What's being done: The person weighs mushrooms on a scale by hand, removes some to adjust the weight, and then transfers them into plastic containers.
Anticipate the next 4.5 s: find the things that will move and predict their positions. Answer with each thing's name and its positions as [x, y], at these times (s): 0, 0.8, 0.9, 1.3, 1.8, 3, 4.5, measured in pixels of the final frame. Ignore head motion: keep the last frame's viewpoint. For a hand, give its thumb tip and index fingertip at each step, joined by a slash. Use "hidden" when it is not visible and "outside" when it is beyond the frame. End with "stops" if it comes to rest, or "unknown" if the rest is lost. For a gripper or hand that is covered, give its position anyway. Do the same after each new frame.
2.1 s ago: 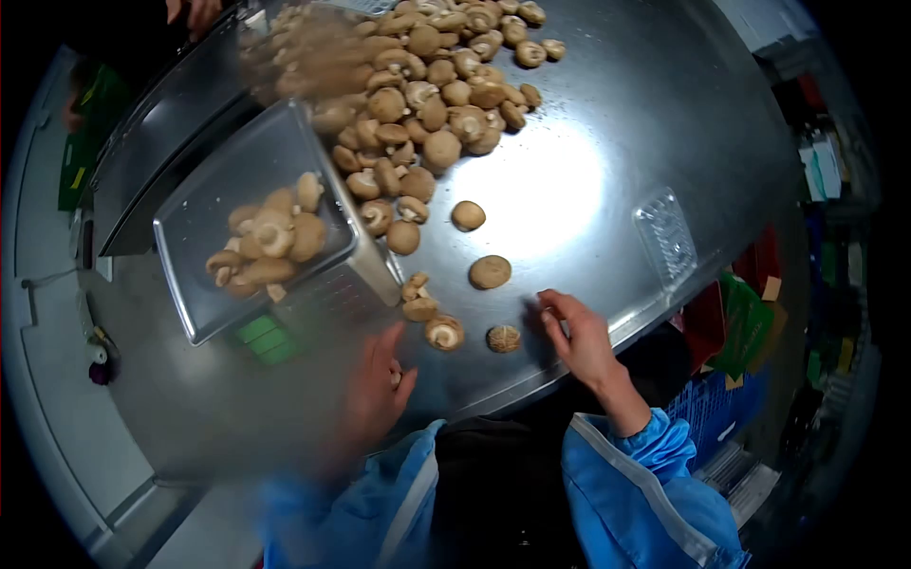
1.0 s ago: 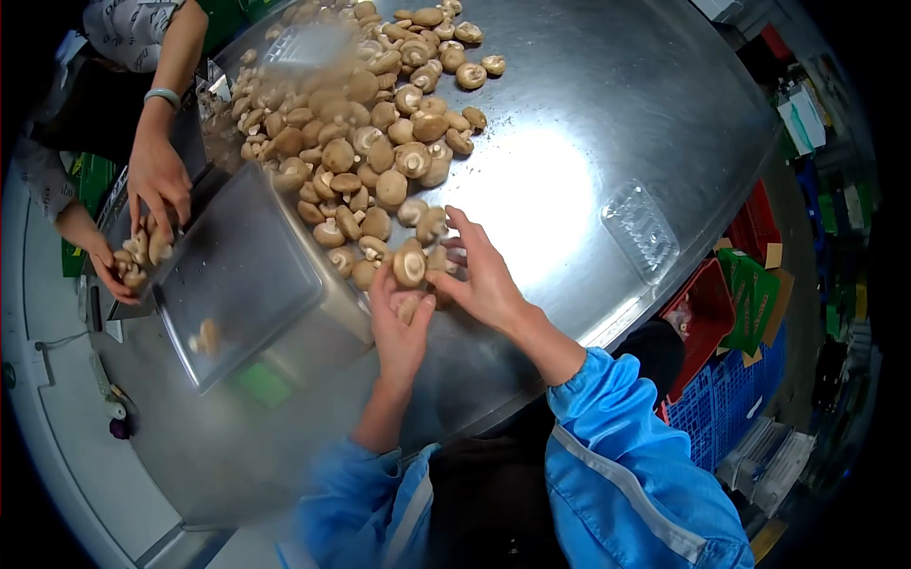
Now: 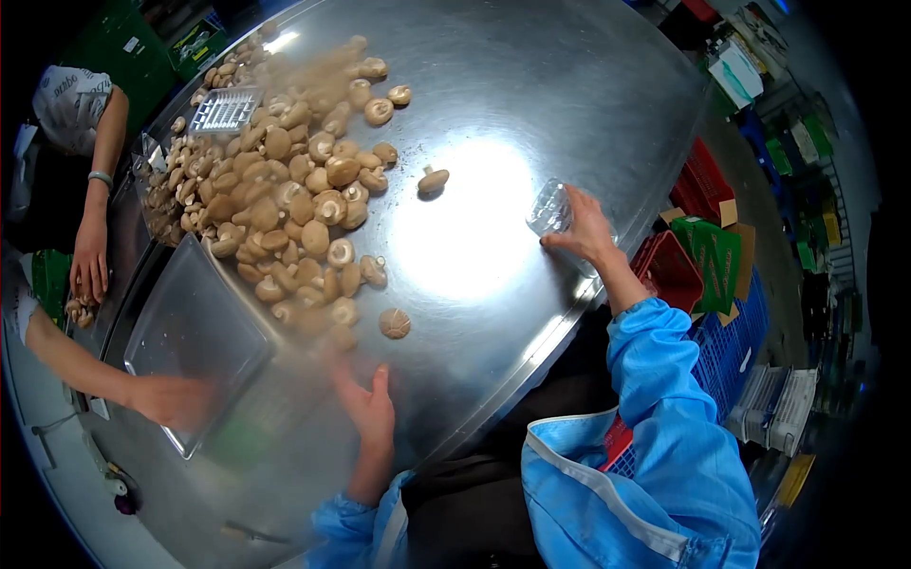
clear plastic tray: [555, 211] [545, 215] [544, 210] [566, 201] [569, 203] [580, 186] [341, 300]
left hand: [382, 371]/[331, 342] [369, 360]/[317, 342] [370, 358]/[318, 340] [370, 359]/[320, 337] [371, 359]/[322, 337] [369, 362]/[316, 345] [326, 321]/[288, 288]
right hand: [548, 241]/[569, 185] [546, 240]/[561, 190] [546, 238]/[554, 193] [566, 229]/[589, 183] [573, 240]/[595, 190] [598, 208]/[597, 181] [368, 255]/[351, 261]

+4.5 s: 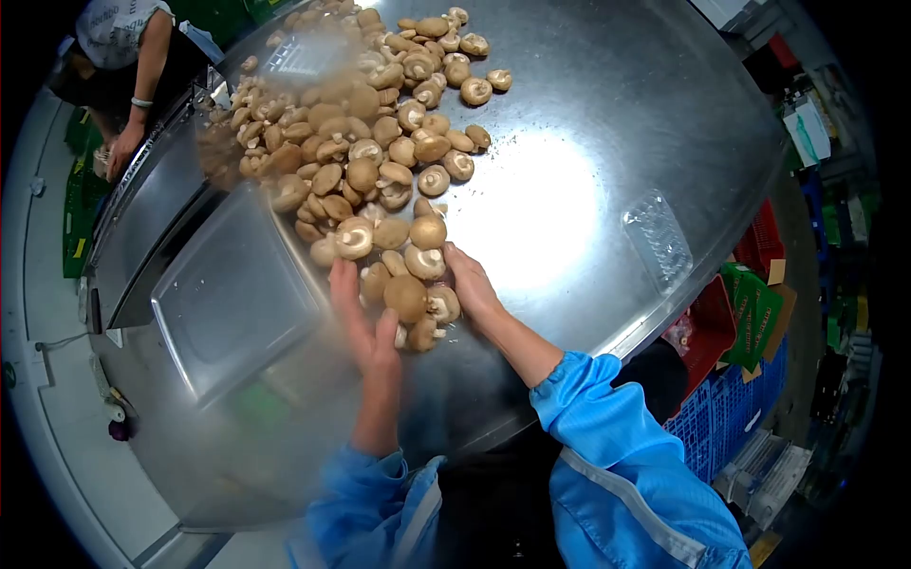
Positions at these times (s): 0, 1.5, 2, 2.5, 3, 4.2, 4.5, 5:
clear plastic tray: [406, 282] [242, 313] stops
mushroom with cracked cap: hidden [432, 362] [400, 331] [331, 310] [264, 287] hidden hidden hidden
small brown mushroom: hidden [207, 292] [207, 292] [207, 292] [220, 276] hidden hidden hidden
left hand: [395, 308]/[357, 264] [180, 367]/[177, 356] [179, 391]/[172, 378] [182, 349]/[171, 331] [219, 272]/[210, 258] [296, 367]/[288, 339] [329, 354]/[327, 328] [368, 352]/[372, 330]
right hand: [446, 242]/[424, 243] [420, 377]/[402, 349] [364, 359]/[364, 325] [253, 326]/[219, 295] [391, 329]/[376, 310] [648, 257]/[679, 220] [650, 261]/[677, 223] [651, 260]/[679, 228]

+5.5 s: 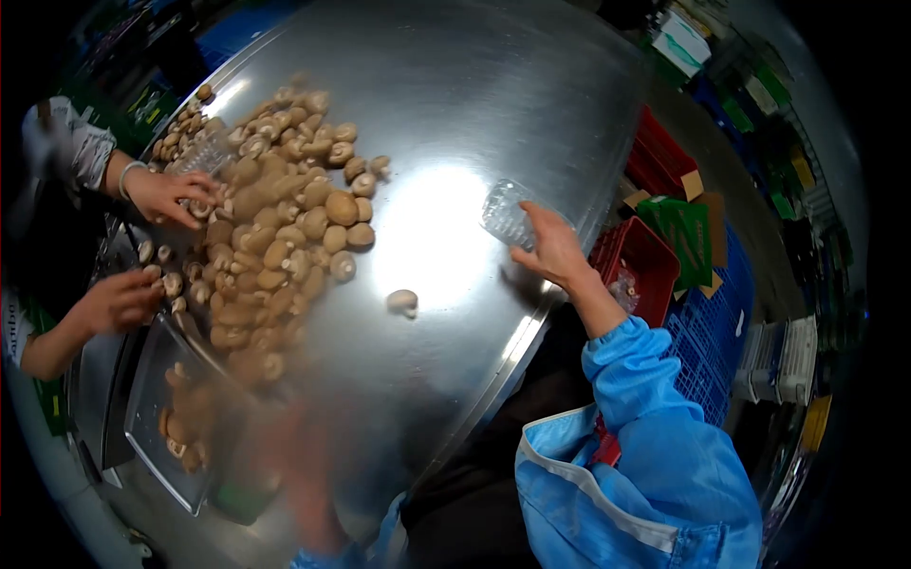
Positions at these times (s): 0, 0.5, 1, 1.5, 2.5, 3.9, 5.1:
clear plastic tray: [510, 215] [481, 223] [389, 283] [295, 295] [303, 346] [187, 410] [187, 410]
left hand: [307, 422]/[301, 404] [307, 383]/[257, 371] [239, 313]/[201, 305] [264, 285]/[236, 276] [282, 405]/[262, 380] [137, 450]/[134, 443] [313, 472]/[286, 471]
right hand: [519, 245]/[526, 203] [486, 206]/[484, 173] [401, 246]/[398, 224] [316, 250]/[310, 245] [341, 301]/[319, 295] [409, 279]/[400, 246] [529, 246]/[527, 203]

